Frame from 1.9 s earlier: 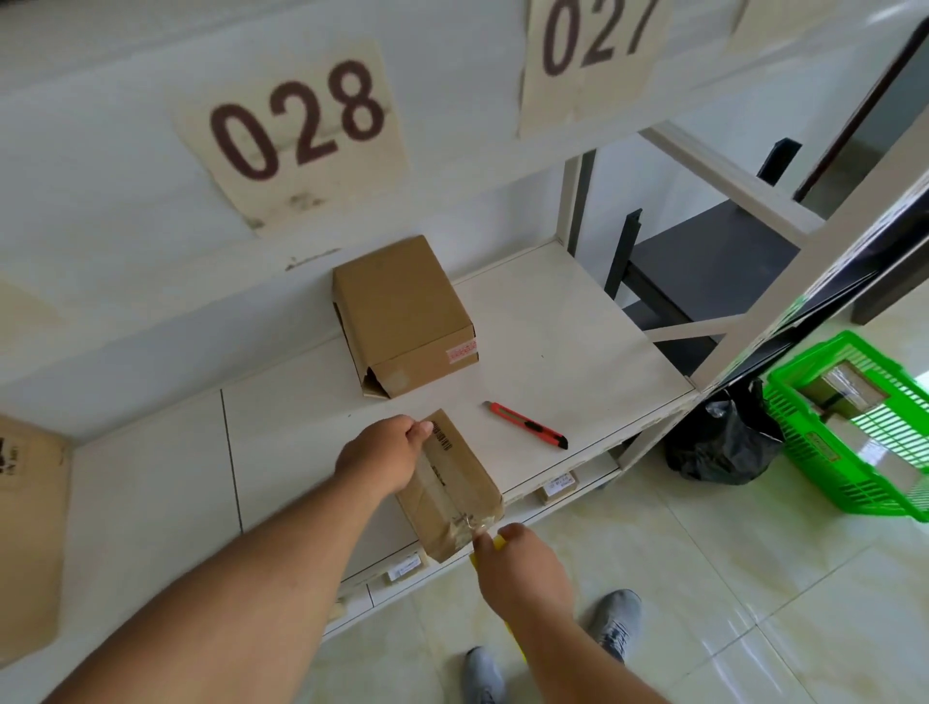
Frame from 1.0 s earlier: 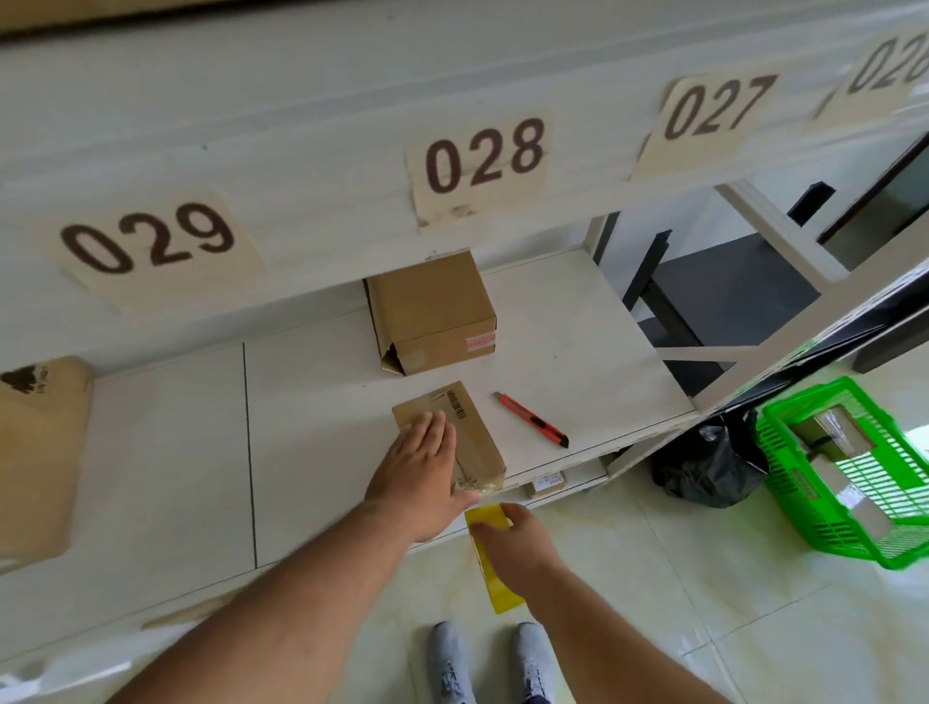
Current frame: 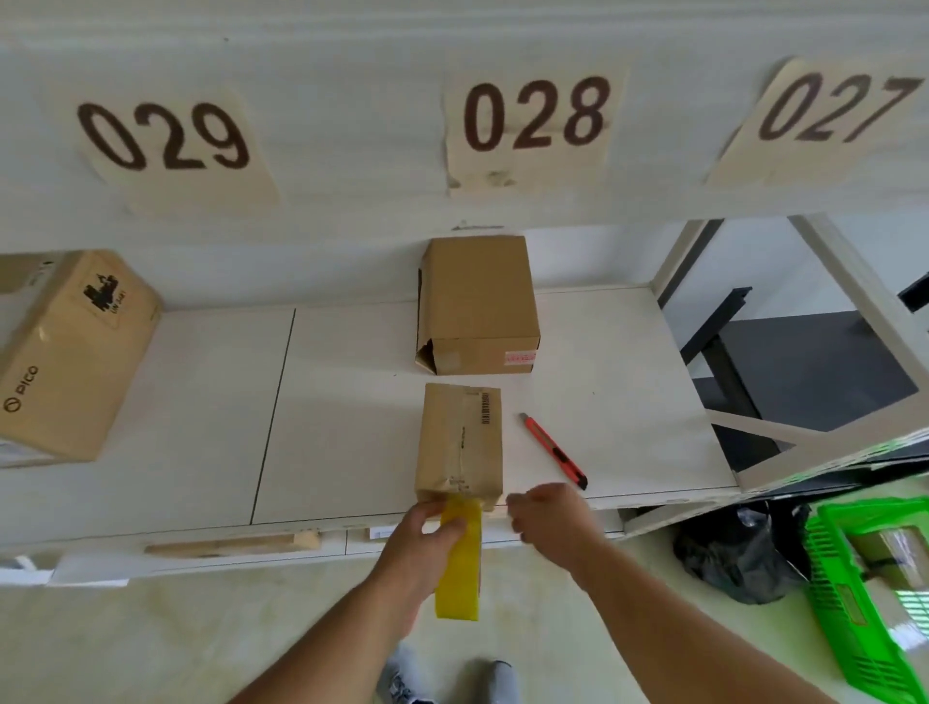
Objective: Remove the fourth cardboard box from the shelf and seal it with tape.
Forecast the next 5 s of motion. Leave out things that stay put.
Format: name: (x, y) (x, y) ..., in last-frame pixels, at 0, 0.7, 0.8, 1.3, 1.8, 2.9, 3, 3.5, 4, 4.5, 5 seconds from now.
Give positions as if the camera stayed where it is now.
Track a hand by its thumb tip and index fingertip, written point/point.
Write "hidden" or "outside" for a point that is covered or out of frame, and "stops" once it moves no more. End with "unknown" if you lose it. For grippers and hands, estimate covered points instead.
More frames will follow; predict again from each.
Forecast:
yellow tape roll: (460, 560) (469, 554) (467, 557) (454, 582) (445, 584) (457, 590) (457, 590) (458, 576) (454, 578) (428, 588) (390, 571)
red utility knife: (553, 450) (522, 446) (499, 457) (505, 447) (503, 449) (490, 521) (490, 520) (565, 512) (537, 452) (565, 470) (565, 470)
left hand: (466, 515)/(454, 506) (472, 502)/(457, 494) (475, 506)/(457, 497) (458, 509)/(446, 515) (461, 517)/(463, 520) (452, 514)/(460, 520) (450, 512)/(460, 517) (457, 510)/(462, 511) (451, 509)/(456, 511) (437, 525)/(439, 522) (380, 495)/(388, 502)
right hand: (519, 505)/(513, 521) (515, 465)/(528, 452) (488, 470)/(514, 445) (495, 459)/(509, 436) (493, 458)/(506, 435) (505, 523)/(507, 520) (511, 523)/(509, 519) (603, 521)/(586, 513) (544, 453)/(545, 415) (452, 521)/(457, 462) (431, 497)/(438, 454)

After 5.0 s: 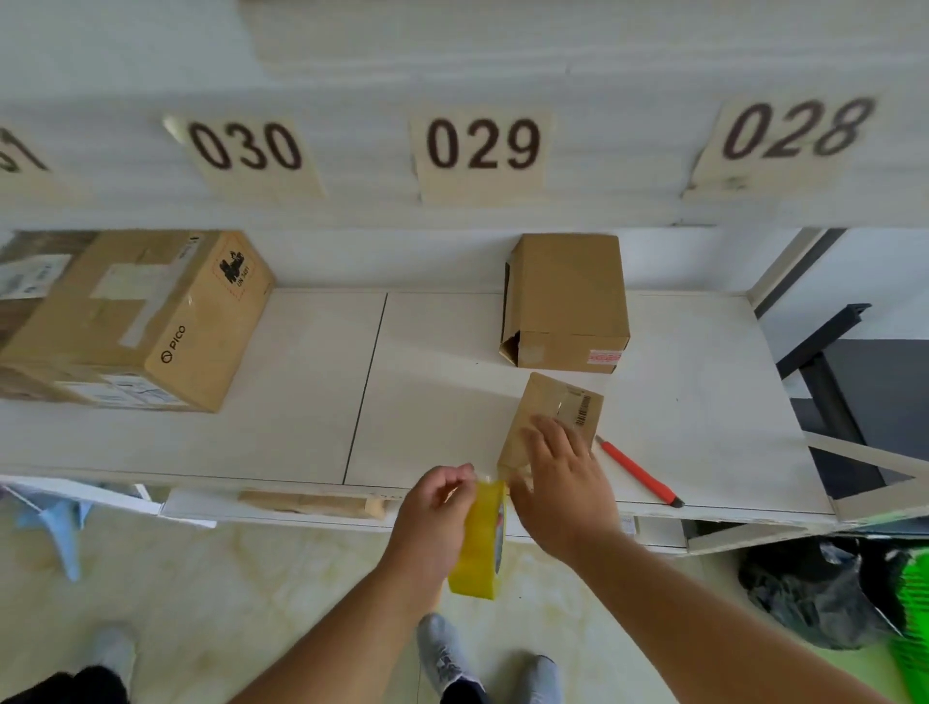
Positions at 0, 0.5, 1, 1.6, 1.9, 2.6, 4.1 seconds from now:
yellow tape roll: (480, 540) (528, 532) (493, 630) outside outside outside outside
left hand: (474, 469)/(481, 477) (514, 463)/(514, 461) (462, 501)/(474, 451) (314, 582)/(290, 603) (202, 647)/(254, 614) (329, 543)/(315, 571) (311, 621)/(329, 538)
right hand: (516, 478)/(524, 439) (518, 538)/(530, 535) (468, 638)/(521, 642) outside outside (310, 695)/(293, 629) outside/(265, 615)

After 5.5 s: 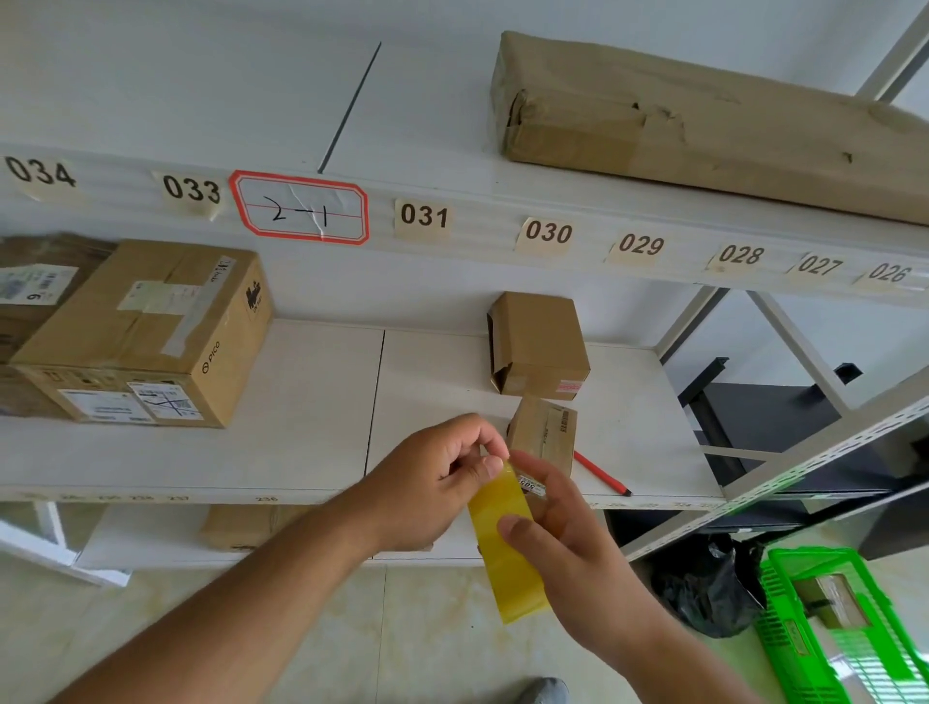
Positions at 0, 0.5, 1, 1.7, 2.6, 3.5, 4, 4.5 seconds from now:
small cardboard box with barcode: (543, 435) (543, 435) (543, 435) (543, 435) (573, 416) (578, 410) stops
yellow tape roll: (507, 543) (496, 524) (458, 495) (322, 430) (333, 430) stops
left hand: (501, 459)/(505, 466) (485, 460)/(493, 522) (424, 448)/(465, 488) (343, 454)/(334, 454) (560, 480)/(562, 468) (555, 453)/(554, 451) (527, 438)/(489, 436) (553, 437)/(529, 429)
right hand: (503, 518)/(504, 455) (494, 534)/(505, 457) (483, 458)/(467, 516) (557, 541)/(560, 565) (574, 487)/(549, 441) (569, 496)/(549, 441) (568, 485)/(548, 437) (562, 430)/(558, 403)

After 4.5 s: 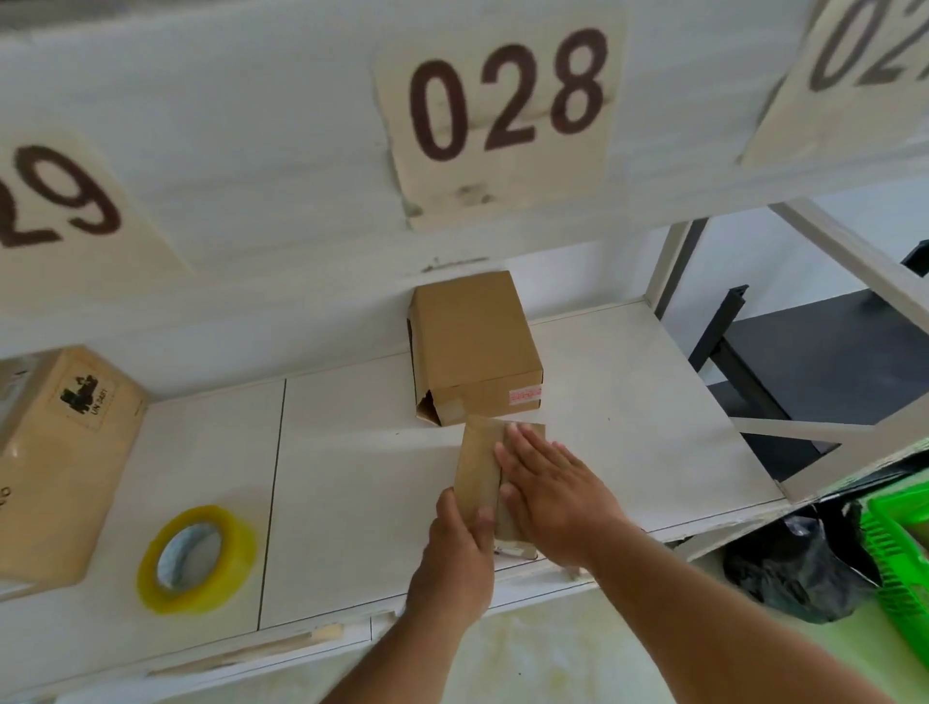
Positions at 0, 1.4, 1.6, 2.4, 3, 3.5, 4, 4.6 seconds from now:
small cardboard box with barcode: (493, 483) (500, 473) (501, 471) (499, 482) (470, 510) (486, 514) (485, 522) (495, 511)
left hand: (491, 498)/(464, 484) (473, 492)/(466, 506) (475, 495)/(470, 512) (494, 495)/(470, 492) (457, 532)/(465, 511) (433, 505)/(460, 517) (428, 492)/(441, 515) (434, 501)/(457, 537)
right hand: (506, 479)/(498, 434) (506, 548)/(481, 503) (492, 541)/(481, 520) (526, 509)/(520, 492) (488, 521)/(501, 461) (447, 494)/(479, 438) (480, 413)/(498, 444) (465, 626)/(457, 583)

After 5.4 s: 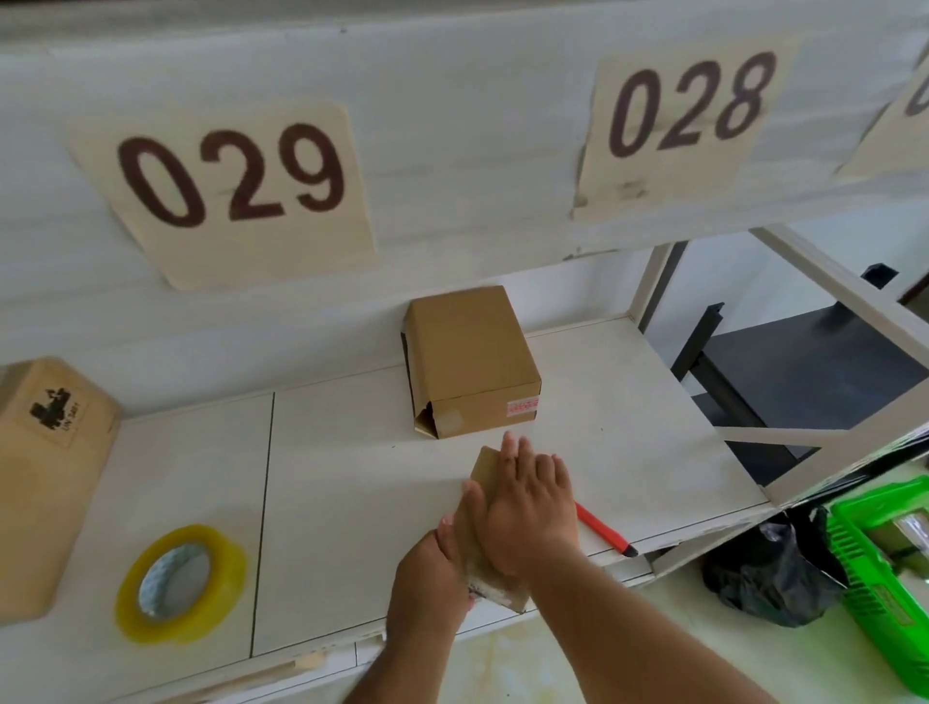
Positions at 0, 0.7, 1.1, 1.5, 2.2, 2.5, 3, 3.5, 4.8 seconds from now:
small cardboard box with barcode: (493, 525) (503, 505) (503, 510) (498, 505) (497, 520) (487, 513) (508, 506) (493, 513) hidden
left hand: (444, 508)/(472, 546) (436, 506)/(464, 546) (438, 505)/(455, 531) (444, 504)/(458, 533) (443, 506)/(462, 557) (450, 501)/(465, 534) (447, 496)/(461, 541) (445, 512)/(449, 513) unknown
right hand: (472, 476)/(510, 437) (468, 545)/(486, 493) (477, 613)/(464, 579) (476, 519)/(490, 467) (469, 441)/(502, 448) (468, 480)/(495, 431) (501, 652)/(469, 583) (540, 543)/(514, 513) unknown

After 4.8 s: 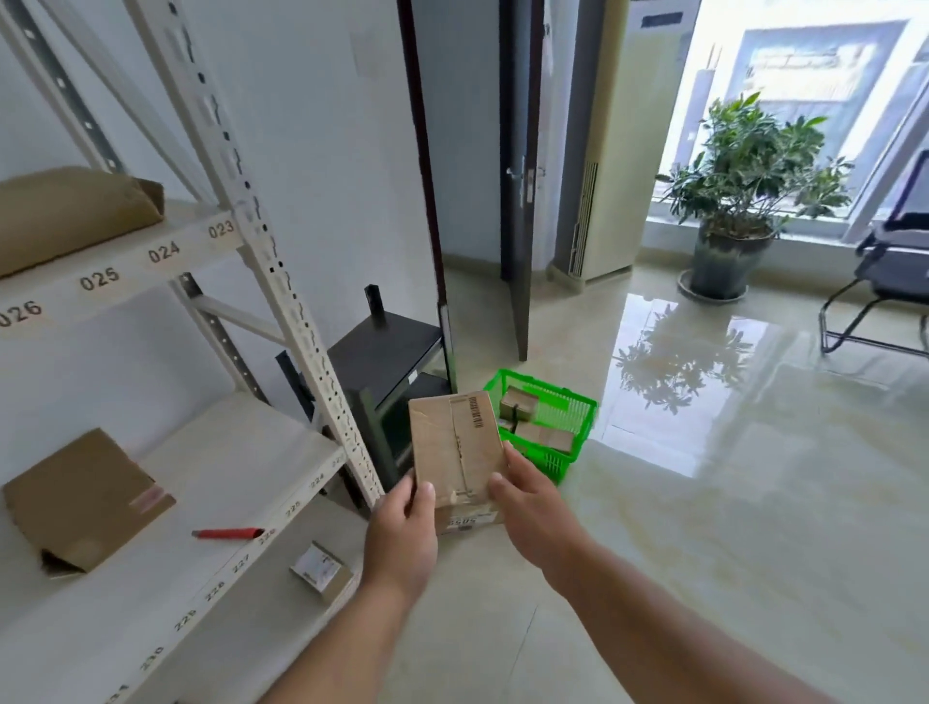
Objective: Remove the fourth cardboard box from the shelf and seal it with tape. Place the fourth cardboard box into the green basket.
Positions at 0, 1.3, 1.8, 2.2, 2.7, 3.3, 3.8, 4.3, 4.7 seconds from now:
small cardboard box with barcode: (457, 457) (623, 359) (653, 327) (652, 327) (623, 342) (581, 365) (582, 376) (582, 376) hidden
left hand: (424, 477)/(441, 472) (616, 335)/(630, 335) (672, 298)/(688, 293) (675, 296)/(668, 300) (636, 316)/(634, 320) (594, 336)/(582, 349) (584, 319)/(570, 329) (571, 271)/(551, 280) (544, 287)/(521, 296)
right hand: (487, 481)/(492, 443) (666, 340)/(649, 324) (709, 300)/(694, 292) (704, 290)/(692, 287) (659, 298)/(645, 296) (605, 311)/(601, 313) (607, 281)/(600, 285) (578, 252)/(567, 259) (550, 261)/(529, 270)

